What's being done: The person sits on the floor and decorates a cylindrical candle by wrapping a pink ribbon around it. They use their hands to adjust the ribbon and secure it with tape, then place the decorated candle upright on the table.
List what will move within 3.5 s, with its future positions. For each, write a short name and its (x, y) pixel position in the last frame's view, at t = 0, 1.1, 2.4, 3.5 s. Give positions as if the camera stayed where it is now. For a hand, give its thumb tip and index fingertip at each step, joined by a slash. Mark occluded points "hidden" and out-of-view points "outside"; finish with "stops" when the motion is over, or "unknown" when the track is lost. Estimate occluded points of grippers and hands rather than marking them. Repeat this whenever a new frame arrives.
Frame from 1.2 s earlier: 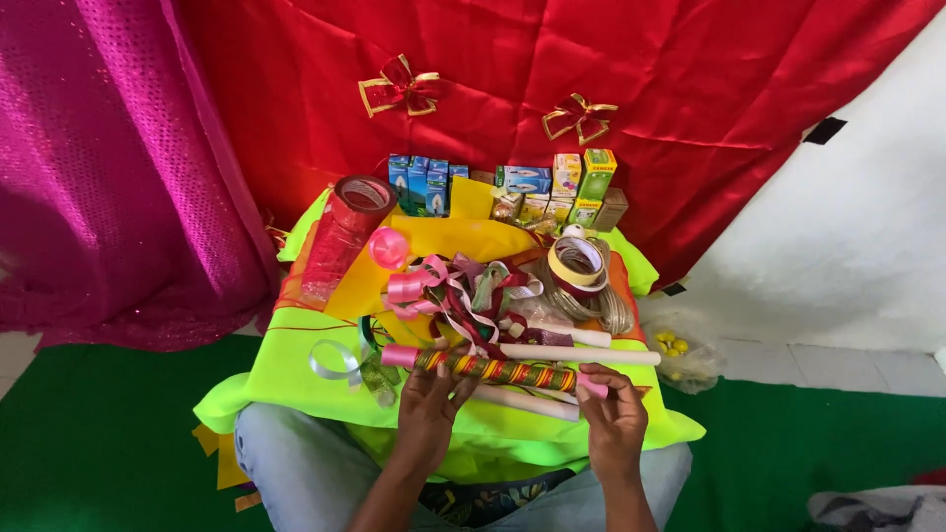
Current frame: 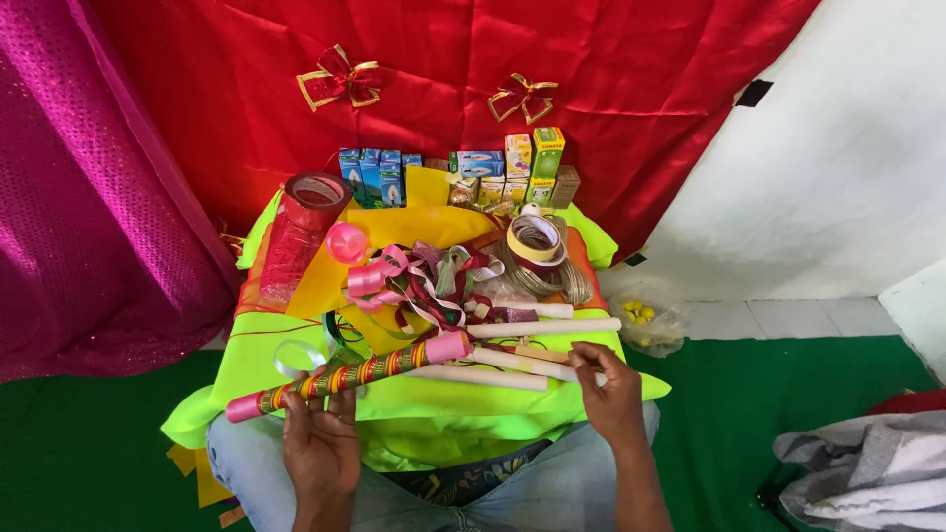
ribbon-wrapped candle with pink ends: (349, 377) (359, 391) (440, 385) (462, 400)
left hand: (290, 398)/(301, 375) (297, 409)/(312, 387) (406, 328)/(440, 342) (423, 327)/(465, 355)
right hand: (578, 361)/(572, 347) (535, 292)/(533, 263) (448, 424)/(448, 424) (463, 415)/(455, 434)

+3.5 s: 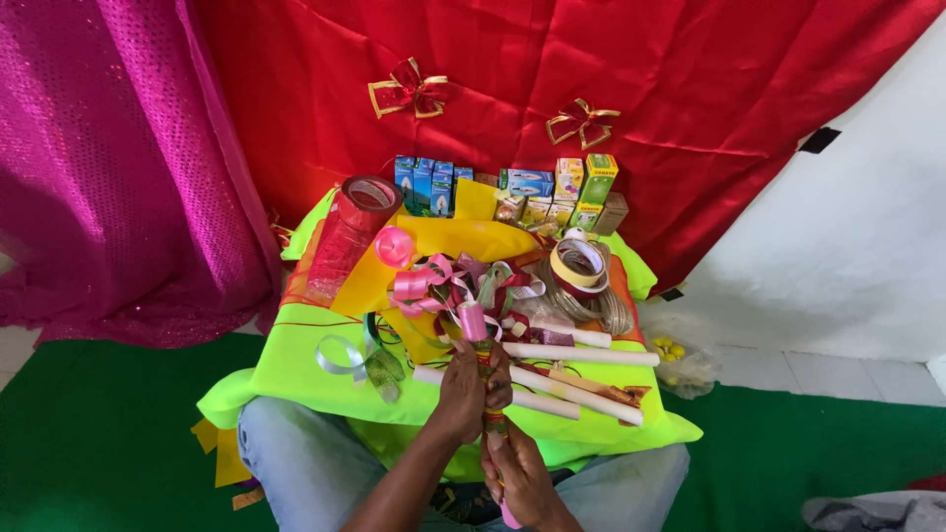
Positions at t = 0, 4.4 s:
ribbon-wrapped candle with pink ends: (491, 414) (382, 135)
left hand: (461, 336)/(499, 368) (511, 482)/(512, 456)
right hand: (490, 429)/(479, 448) (529, 394)/(520, 381)

